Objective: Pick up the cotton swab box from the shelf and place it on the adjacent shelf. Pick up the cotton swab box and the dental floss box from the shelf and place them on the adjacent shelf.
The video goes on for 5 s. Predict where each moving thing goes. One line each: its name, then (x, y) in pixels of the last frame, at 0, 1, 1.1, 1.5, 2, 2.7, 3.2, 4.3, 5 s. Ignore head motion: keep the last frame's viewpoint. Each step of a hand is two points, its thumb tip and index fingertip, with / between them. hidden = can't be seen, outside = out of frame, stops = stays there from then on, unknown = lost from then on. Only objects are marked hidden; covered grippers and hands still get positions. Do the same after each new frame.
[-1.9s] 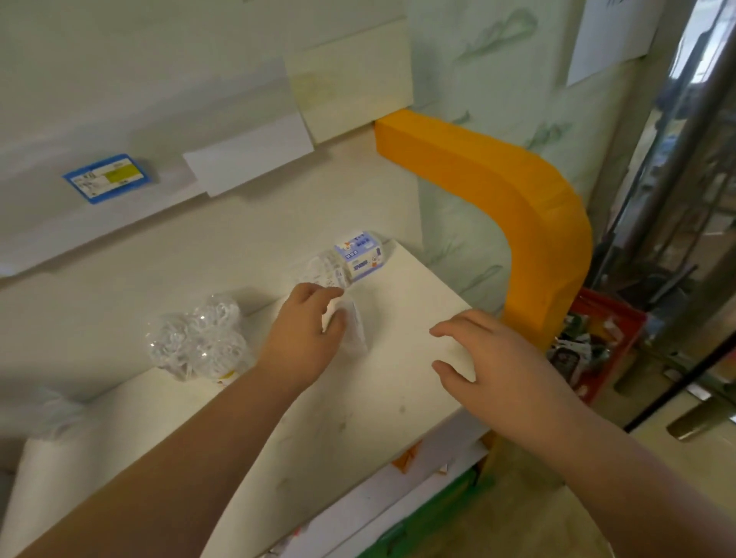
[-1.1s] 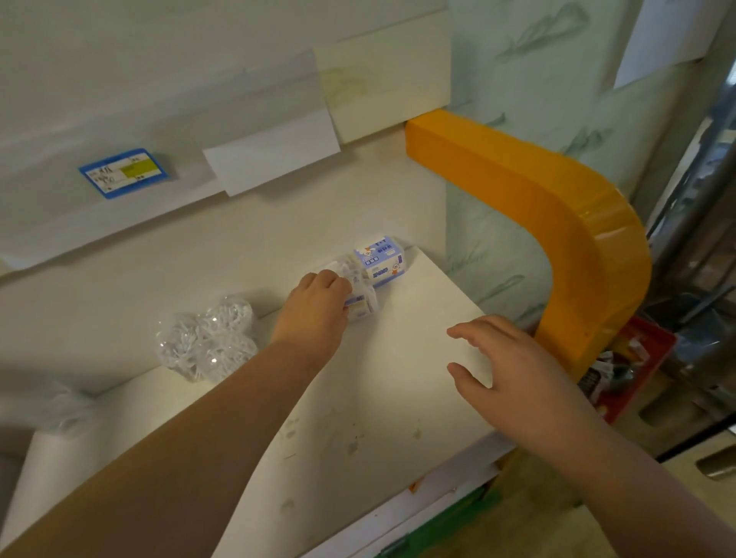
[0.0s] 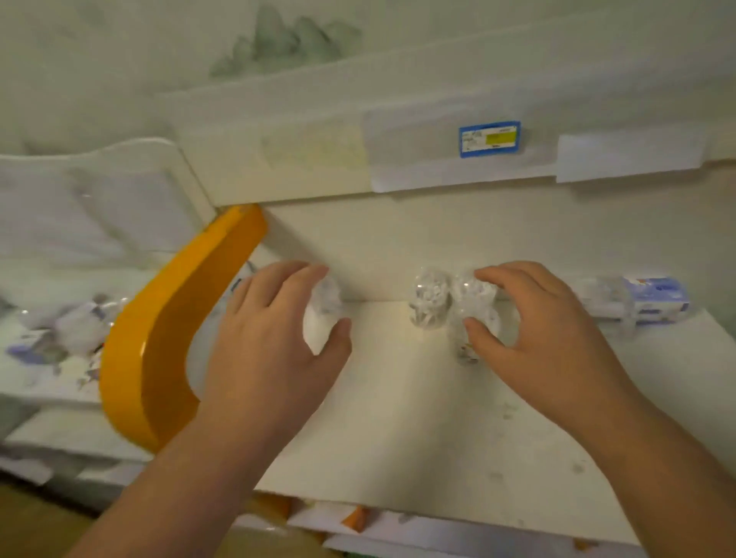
small clear jar with black label: hidden (37, 307) (37, 307) (37, 307) (37, 307) (36, 301) outside outside (311, 448)
round domed cotton swab jar: hidden (44, 315) (44, 315) (44, 315) (44, 315) (43, 315) outside outside (414, 438)
left hand: (343, 322)/(320, 267) outside outside outside outside (26, 307)/(26, 288) outside outside (318, 461)/(322, 407)
right hand: (472, 327)/(474, 283) outside outside outside (4, 318)/(15, 294) (7, 321)/(31, 294) outside outside (363, 441)/(410, 388)

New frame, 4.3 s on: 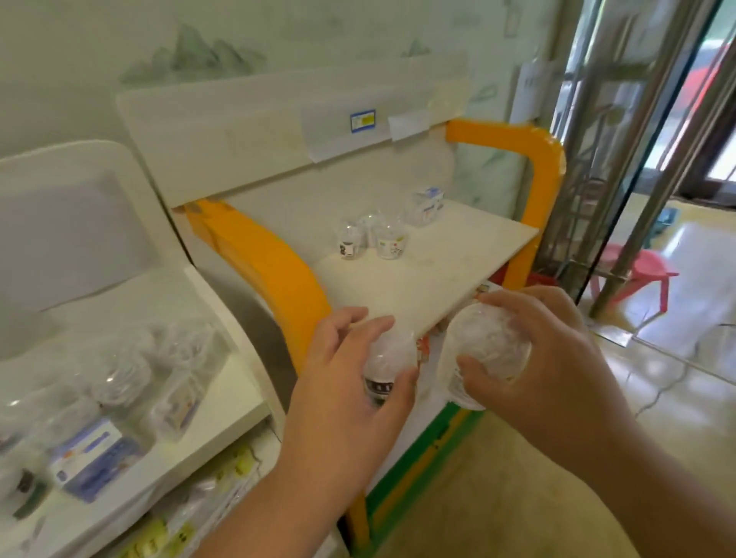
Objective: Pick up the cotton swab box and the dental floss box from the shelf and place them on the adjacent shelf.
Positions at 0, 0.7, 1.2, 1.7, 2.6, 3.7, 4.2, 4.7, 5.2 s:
small clear jar with black label: (388, 366) (404, 290) (364, 274) (344, 266) (302, 252) hidden hidden hidden hidden
round domed cotton swab jar: (483, 351) (431, 262) (367, 237) (361, 249) (366, 251) stops
left hand: (421, 371)/(399, 318) (419, 282)/(404, 255) (381, 267)/(361, 247) (363, 260)/(341, 243) (319, 262)/(306, 248) (298, 369)/(217, 351) outside outside outside
right hand: (459, 370)/(477, 296) (423, 266)/(422, 232) (374, 242)/(359, 217) (369, 247)/(355, 231) (397, 225)/(382, 210) (336, 267)/(313, 240) (196, 512)/(145, 479) outside outside

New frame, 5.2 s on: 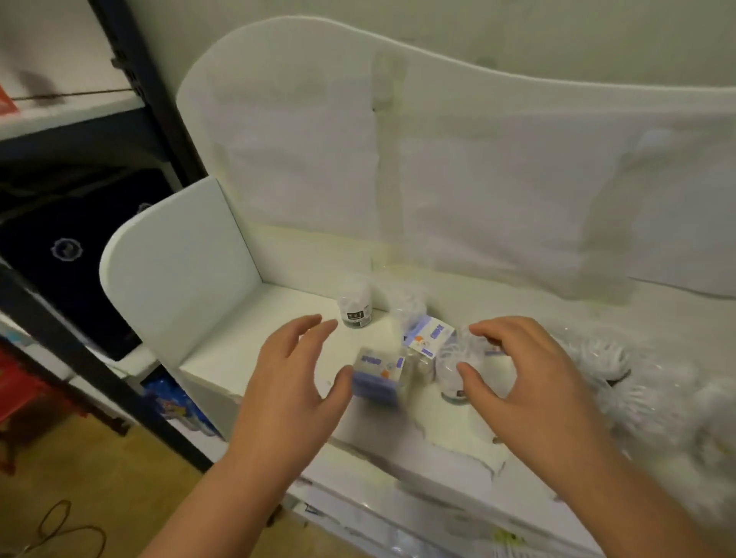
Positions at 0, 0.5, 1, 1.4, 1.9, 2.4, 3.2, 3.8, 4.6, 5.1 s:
small clear jar with black label: (355, 305) (361, 298) (332, 308) (321, 304) (384, 313) hidden hidden hidden hidden hidden
blue and white cotton swab box: (382, 376) (382, 376) (375, 375) (372, 369) (499, 412) hidden hidden hidden hidden outside
left hand: (348, 368)/(336, 318) (361, 315)/(362, 284) (331, 325)/(337, 290) (318, 319)/(325, 282) (392, 333)/(401, 277) unknown
right hand: (463, 370)/(466, 335) (390, 371)/(399, 344) (347, 368)/(356, 337) (333, 365)/(353, 327) (419, 417)/(479, 357) unknown

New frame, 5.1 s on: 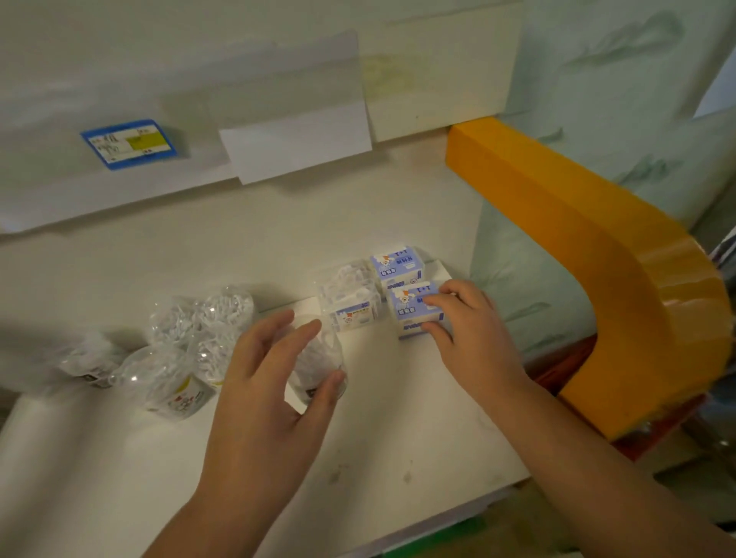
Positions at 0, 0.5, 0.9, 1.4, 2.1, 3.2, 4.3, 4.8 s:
small clear jar with black label: (316, 366) (251, 377) (135, 427) (65, 408) (52, 411) stops
left hand: (338, 373)/(318, 324) (274, 393)/(249, 342) (145, 433)/(107, 391) (69, 426)/(49, 388) (36, 446)/outside unknown
right hand: (430, 325)/(427, 301) (411, 318)/(412, 285) (269, 361)/(264, 322) (192, 414)/(176, 372) (150, 466)/(135, 418) unknown

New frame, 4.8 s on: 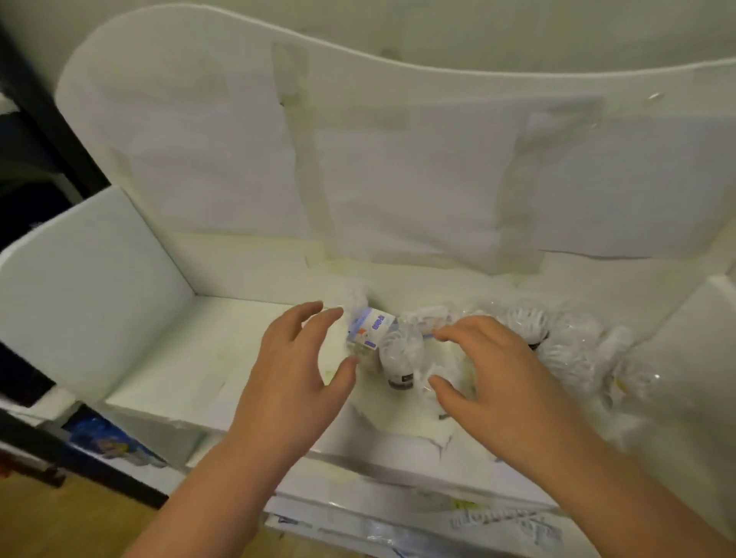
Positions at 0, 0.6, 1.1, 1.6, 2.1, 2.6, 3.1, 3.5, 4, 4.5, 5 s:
small clear jar with black label: (348, 301) (357, 305) (342, 303) (653, 535) hidden outside outside outside outside outside outside
small clear jar with black label: (443, 382) (434, 384) (447, 371) outside hidden hidden outside outside outside outside outside
left hand: (351, 361)/(341, 310) (354, 313)/(354, 287) (338, 313)/(339, 277) outside unknown
right hand: (430, 382)/(429, 337) (406, 385)/(416, 346) (412, 381)/(441, 334) outside unknown

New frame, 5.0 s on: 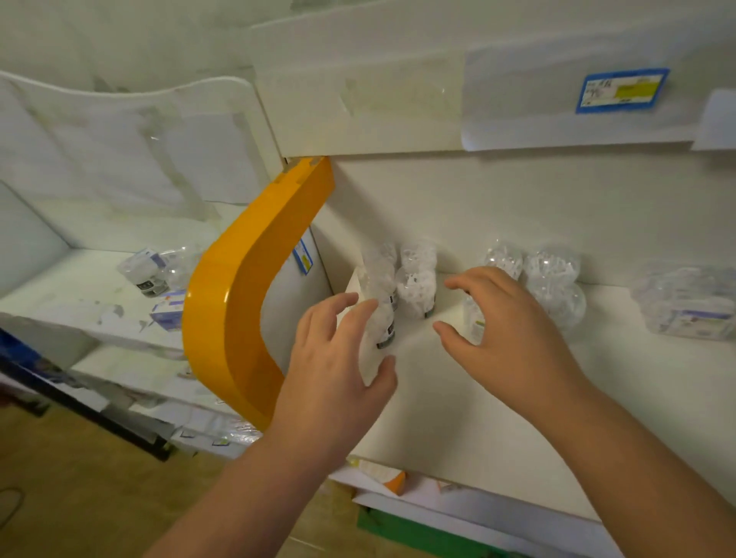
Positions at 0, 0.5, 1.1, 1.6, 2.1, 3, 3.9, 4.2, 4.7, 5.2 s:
small clear jar with black label: (147, 276) (147, 276) (147, 276) (147, 276) (151, 274) (65, 251) (52, 243) (55, 248) outside outside
blue and white cotton swab box: (134, 264) (134, 264) (134, 264) (134, 264) (134, 264) (134, 262) (105, 266) (81, 266) outside outside
left hand: (394, 360)/(378, 300) (92, 469)/(72, 389) outside (23, 322)/(17, 289) (137, 284)/(146, 259) (48, 256)/(53, 231) (36, 247)/(42, 223) (40, 256)/(39, 225) outside outside
right hand: (439, 327)/(444, 286) (170, 444)/(166, 392) (37, 414)/(41, 375) (77, 310)/(79, 289) (117, 288)/(114, 267) (112, 269)/(127, 249) (72, 273)/(98, 253) (43, 278)/(60, 254) outside outside

